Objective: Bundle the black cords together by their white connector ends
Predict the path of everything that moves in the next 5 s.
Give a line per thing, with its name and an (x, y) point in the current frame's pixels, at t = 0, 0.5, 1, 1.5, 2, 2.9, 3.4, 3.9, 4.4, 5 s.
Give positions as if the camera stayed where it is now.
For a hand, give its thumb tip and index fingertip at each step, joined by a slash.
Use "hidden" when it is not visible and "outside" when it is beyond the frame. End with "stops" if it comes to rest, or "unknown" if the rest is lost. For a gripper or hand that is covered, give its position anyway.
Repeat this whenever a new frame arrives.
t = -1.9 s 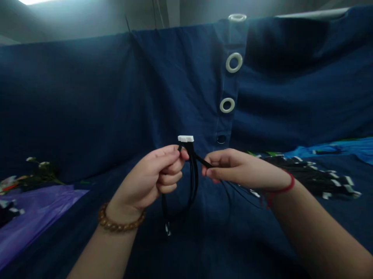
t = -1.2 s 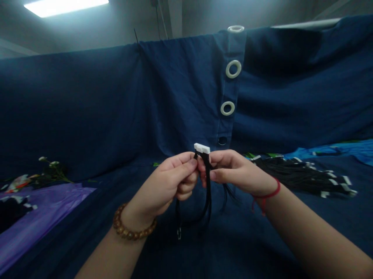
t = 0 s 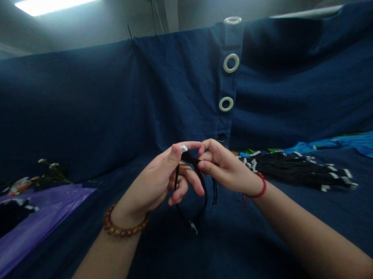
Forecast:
bunch of black cords with white connectors: (199, 172) (194, 177) (189, 180) (159, 158) (162, 162) (171, 164) (144, 156) (144, 172) (201, 185) (203, 198)
left hand: (179, 144)/(203, 148) (184, 148)/(198, 153) (182, 148)/(198, 165) (113, 120)/(155, 126) (122, 123)/(161, 122) (118, 123)/(172, 127) (60, 111)/(127, 112) (109, 122)/(150, 132) (192, 154)/(212, 165) (200, 166)/(208, 190)
right hand: (198, 163)/(198, 157) (192, 168)/(187, 157) (189, 174)/(183, 166) (178, 210)/(177, 201) (186, 195)/(171, 195) (174, 192)/(182, 202) (175, 226)/(172, 221) (221, 157)/(209, 156) (208, 168)/(199, 163) (208, 175)/(200, 173)

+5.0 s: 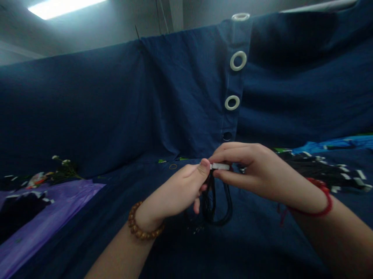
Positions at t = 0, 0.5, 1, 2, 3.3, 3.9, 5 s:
bunch of black cords with white connectors: (212, 194) (237, 174) (218, 214) (209, 215) (207, 212) (208, 209) (205, 213)
left hand: (209, 163)/(216, 186) (248, 249)/(264, 267) (212, 245)/(224, 250) (200, 204)/(204, 207) (199, 207)/(206, 206) (205, 195)/(201, 201) (205, 199)/(206, 203)
right hand: (217, 172)/(208, 170) (237, 140)/(243, 149) (208, 200)/(209, 204) (206, 203)/(204, 205) (205, 197)/(204, 201) (204, 199)/(208, 203) (203, 205)/(208, 206)

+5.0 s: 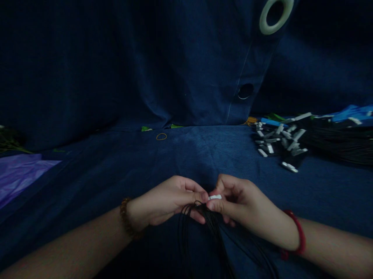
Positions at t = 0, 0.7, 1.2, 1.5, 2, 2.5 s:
bunch of black cords with white connectors: (211, 221) (202, 216) (206, 216) (210, 213) (214, 211) (213, 212)
left hand: (212, 197)/(212, 202) (205, 190)/(207, 195) (215, 211)/(215, 211) (218, 206)/(214, 207) (209, 198)/(211, 193) (217, 201)/(214, 201)
right hand: (207, 205)/(215, 203) (222, 228)/(211, 219) (206, 190)/(205, 199) (203, 187)/(207, 194) (206, 181)/(213, 186) (205, 186)/(212, 191)

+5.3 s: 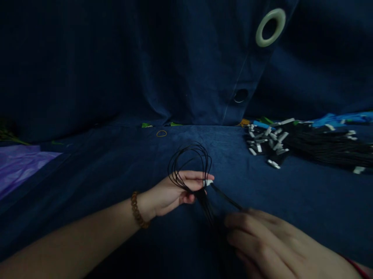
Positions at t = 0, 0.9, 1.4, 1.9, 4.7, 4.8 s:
right hand: (250, 251)/(226, 237) (214, 200)/(218, 218) (254, 193)/(241, 202) unknown

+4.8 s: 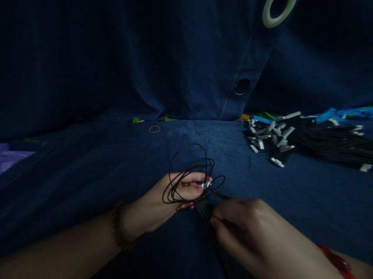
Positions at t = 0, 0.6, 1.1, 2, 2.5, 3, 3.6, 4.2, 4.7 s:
right hand: (220, 222)/(221, 242) (278, 195)/(268, 216) (250, 189)/(245, 211) (224, 207)/(230, 221) (240, 217)/(235, 221) unknown

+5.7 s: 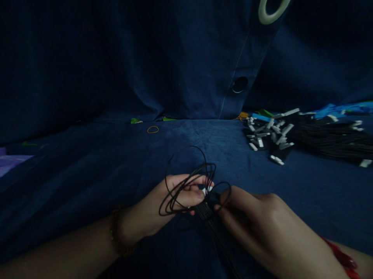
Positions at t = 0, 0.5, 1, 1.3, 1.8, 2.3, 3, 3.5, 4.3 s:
left hand: (207, 194)/(214, 186) (206, 188)/(211, 180) (205, 186)/(209, 178) (205, 188)/(210, 179) (206, 189)/(210, 179) (206, 186)/(209, 177) (203, 187)/(209, 179) (204, 188)/(208, 179) (201, 194)/(209, 181)
right hand: (223, 209)/(225, 216) (235, 206)/(234, 206) unknown

